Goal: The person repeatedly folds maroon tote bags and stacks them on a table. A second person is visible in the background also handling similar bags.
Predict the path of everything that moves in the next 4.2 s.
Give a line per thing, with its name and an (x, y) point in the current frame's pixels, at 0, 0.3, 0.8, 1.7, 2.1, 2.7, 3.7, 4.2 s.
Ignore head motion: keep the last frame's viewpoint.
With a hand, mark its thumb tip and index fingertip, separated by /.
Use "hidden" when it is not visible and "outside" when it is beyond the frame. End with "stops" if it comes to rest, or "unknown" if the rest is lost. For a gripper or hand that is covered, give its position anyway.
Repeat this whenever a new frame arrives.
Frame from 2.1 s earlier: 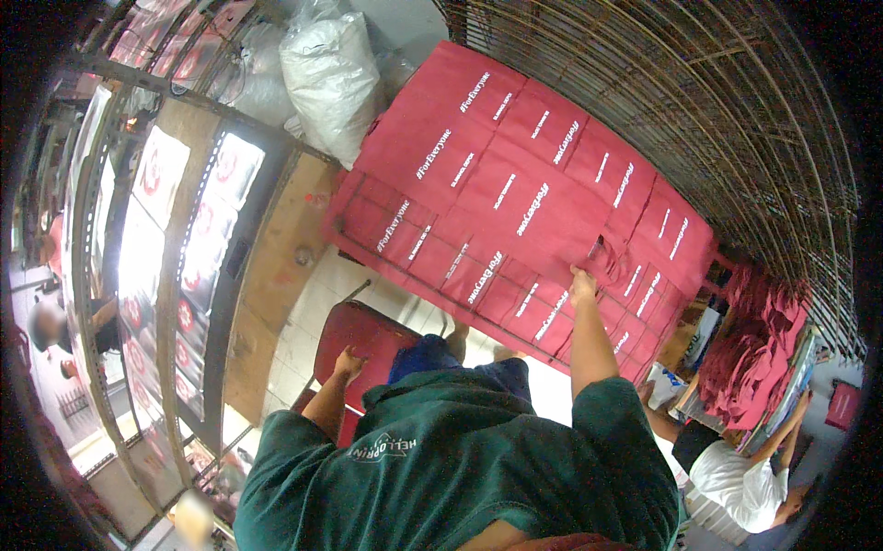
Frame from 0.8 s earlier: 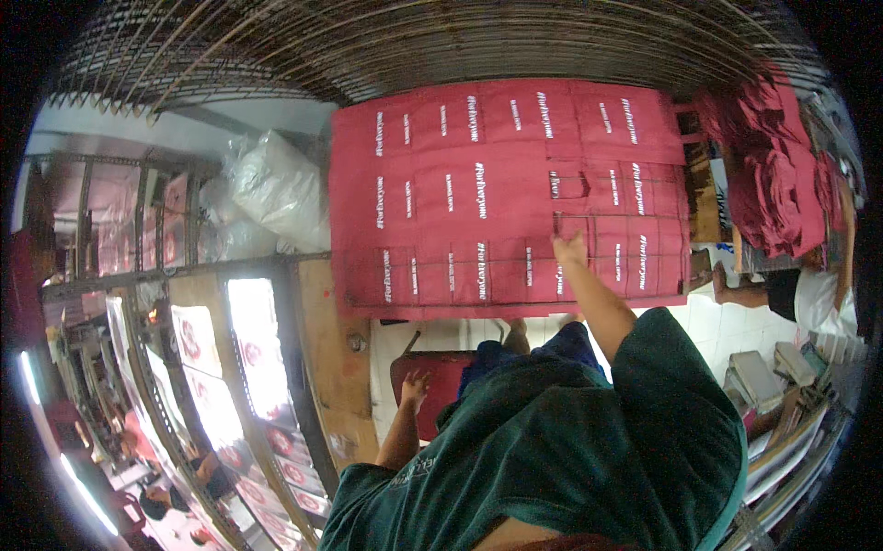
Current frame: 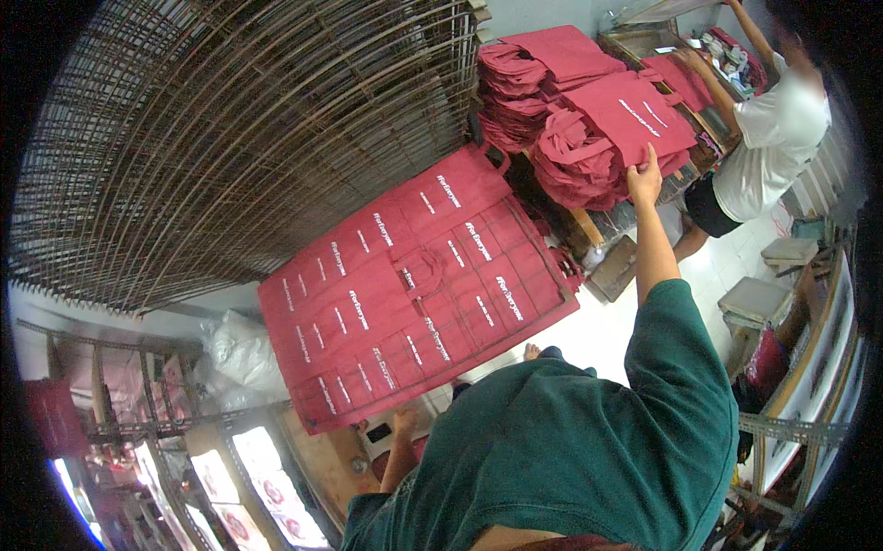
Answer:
maroon printed tote bag: (632, 118) (634, 118) (657, 141) (612, 233) (601, 220) (503, 271) (411, 345) (411, 370)
left hand: (414, 405)/(409, 403) (437, 410)/(433, 409) (499, 290)/(524, 292) (458, 277)/(494, 261) (473, 261)/(508, 251) (390, 305)/(381, 280) (328, 373)/(328, 365) (354, 406)/(349, 395)
right hand: (634, 165)/(646, 145) (630, 158)/(631, 139) (683, 104)/(687, 91) (597, 184)/(583, 164) (596, 203)/(577, 185) (615, 234)/(589, 217) (515, 321)/(493, 345) (467, 316)/(458, 308)

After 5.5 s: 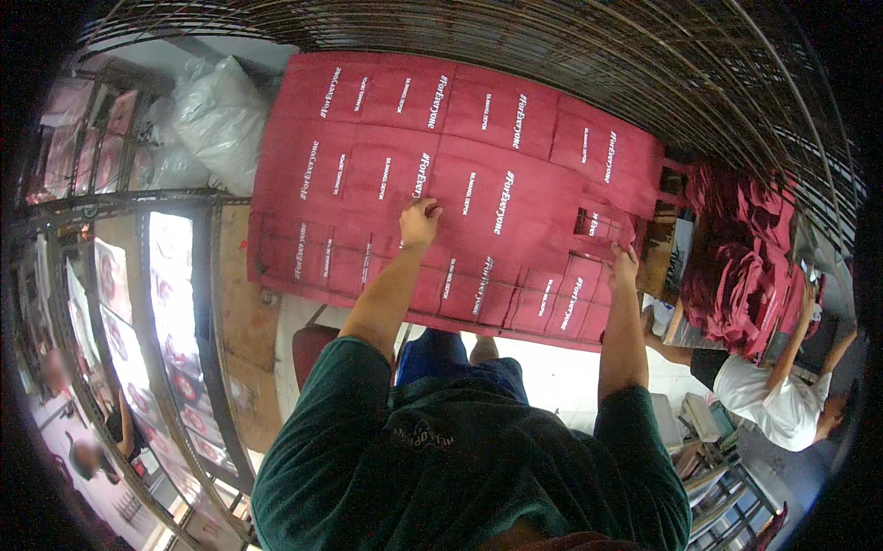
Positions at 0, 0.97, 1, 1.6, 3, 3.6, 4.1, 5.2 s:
maroon printed tote bag: hidden (763, 311) (763, 311) (771, 327) (582, 346) (590, 231) (584, 226) (599, 231)
left hand: (438, 208)/(434, 200) (455, 302)/(452, 281) (457, 310)/(454, 289) (533, 341)/(530, 326) (510, 338)/(490, 306) (524, 253)/(517, 228) (525, 251)/(519, 228) (494, 297)/(491, 275)
right hand: (615, 245)/(621, 239) (629, 352)/(640, 346) (643, 357)/(653, 352) (761, 353)/(766, 350) (642, 336)/(639, 329) (623, 272)/(626, 268) (617, 263)/(622, 266) (715, 362)/(725, 370)

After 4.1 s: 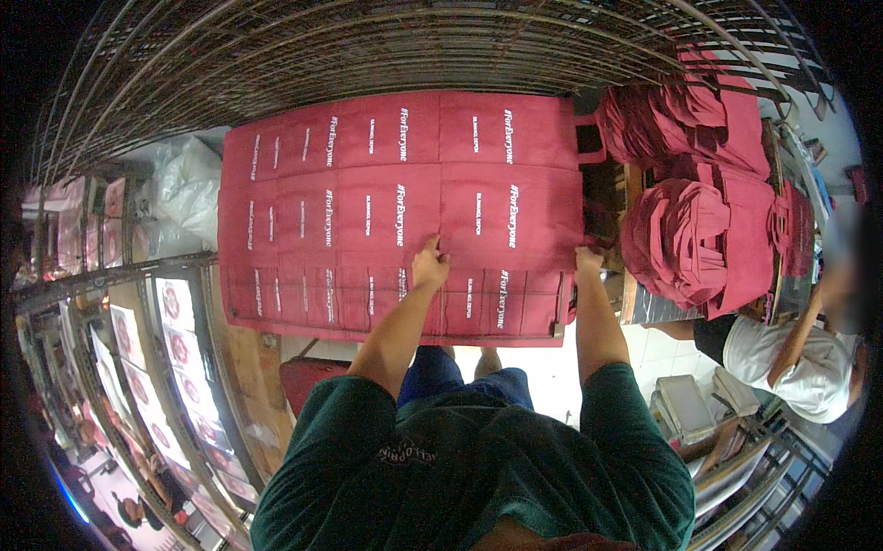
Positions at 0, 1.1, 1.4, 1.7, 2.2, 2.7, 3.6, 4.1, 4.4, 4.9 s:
maroon printed tote bag: hidden (758, 244) (758, 244) (760, 244) (759, 267) (753, 297) (475, 303) (313, 347) (219, 335) (255, 301)
left hand: (446, 256)/(437, 235) (422, 307)/(413, 286) (423, 325)/(409, 306) (427, 343)/(415, 328) (526, 355)/(522, 331) (676, 425)/(701, 352) (477, 338)/(426, 305) (275, 349)/(250, 324) (205, 343)/(195, 329) (274, 329)/(260, 327)
right hand: (574, 247)/(584, 249) (700, 335)/(717, 342) (723, 306)/(751, 293) (726, 289)/(742, 273) (752, 286)/(758, 289) (811, 305)/(812, 296) (683, 320)/(705, 299) (398, 342)/(386, 313) (294, 322)/(279, 305) (316, 314)/(308, 299)

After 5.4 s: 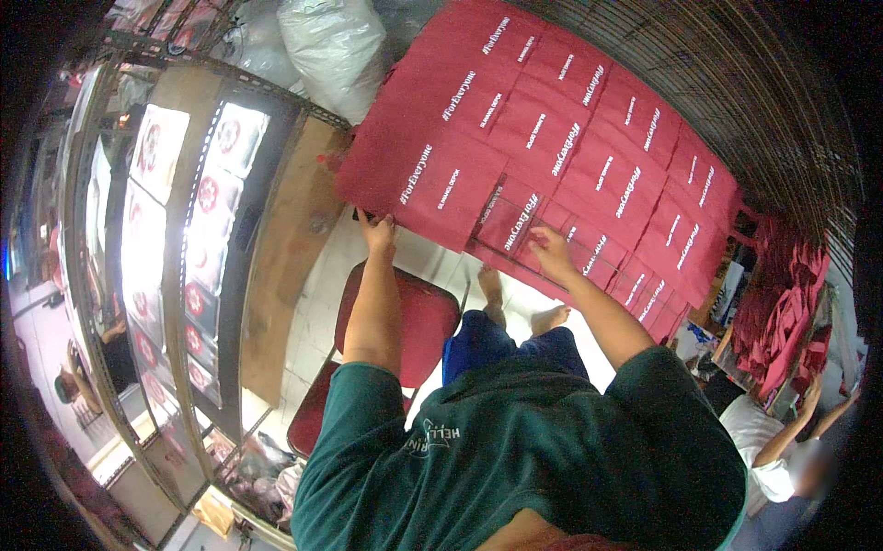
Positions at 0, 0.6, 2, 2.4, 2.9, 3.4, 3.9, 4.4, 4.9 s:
maroon printed tote bag: hidden hidden (800, 357) (801, 415) (778, 464) (748, 396) (610, 323) (539, 233) (530, 229)
left hand: (391, 217)/(359, 203) (390, 213)/(358, 199) (478, 288)/(463, 269) (579, 314)/(568, 292) (751, 363)/(747, 360) (712, 348)/(713, 320) (533, 269)/(525, 238) (463, 230)/(453, 213) (447, 230)/(438, 219)
right hand: (530, 243)/(532, 229) (584, 276)/(587, 264) (767, 351)/(775, 349) (805, 396)/(813, 395) (811, 456)/(821, 443) (732, 409)/(732, 382) (686, 304)/(672, 291) (630, 277)/(632, 270) (620, 282)/(620, 278)

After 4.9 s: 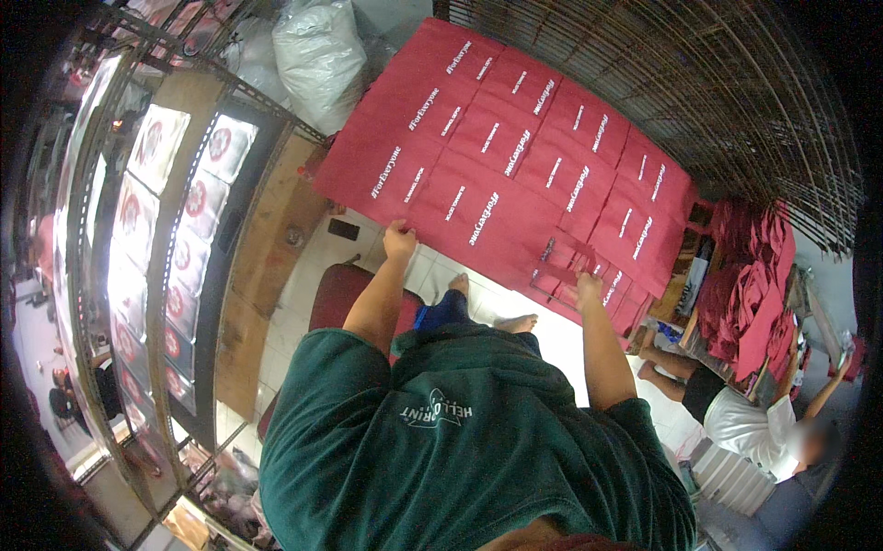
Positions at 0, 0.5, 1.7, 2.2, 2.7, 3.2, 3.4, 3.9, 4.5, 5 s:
maroon printed tote bag: hidden hidden hidden hidden hidden hidden hidden hidden (785, 361) (770, 332)
left hand: (412, 230)/(405, 221) (412, 230)/(404, 222) (368, 395)/(367, 382) (373, 399)/(372, 385) (377, 398)/(376, 383) (416, 406)/(412, 390) (448, 415)/(444, 399) (480, 401)/(483, 383) (516, 321)/(509, 315) (494, 322)/(485, 315)
right hand: (577, 272)/(577, 270) (574, 279)/(580, 274) (535, 450)/(537, 433) (537, 459)/(537, 442) (545, 464)/(543, 447) (577, 461)/(569, 445) (606, 454)/(601, 439) (635, 401)/(640, 394) (631, 378)/(638, 367) (757, 393)/(754, 379)

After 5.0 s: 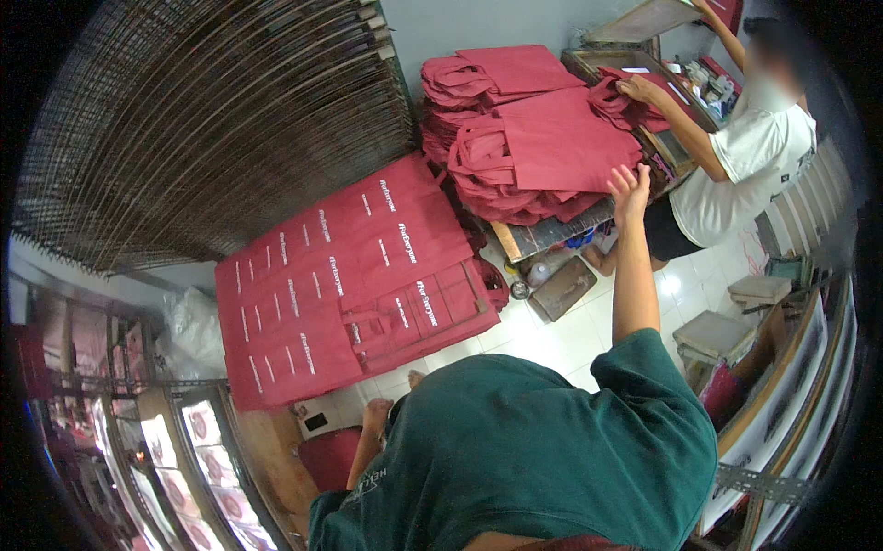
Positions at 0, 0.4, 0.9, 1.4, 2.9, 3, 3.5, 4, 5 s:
maroon printed tote bag: (614, 114) (580, 126) (559, 121) (409, 157) (369, 342) (356, 330) (367, 332) stops
left hand: (392, 401)/(386, 401) (396, 428)/(391, 428) (389, 378)/(386, 377) (295, 275)/(340, 235) (337, 382)/(331, 370) (329, 379)/(322, 366) (342, 381)/(333, 372) (341, 380)/(332, 371) (339, 391)/(328, 377)
right hand: (648, 168)/(638, 163) (583, 125)/(575, 131) (549, 58)/(533, 30) (489, 133)/(398, 89) (434, 317)/(441, 317) (424, 317)/(432, 319) (439, 334)/(445, 323) (442, 342)/(462, 318) (472, 332)/(500, 323)

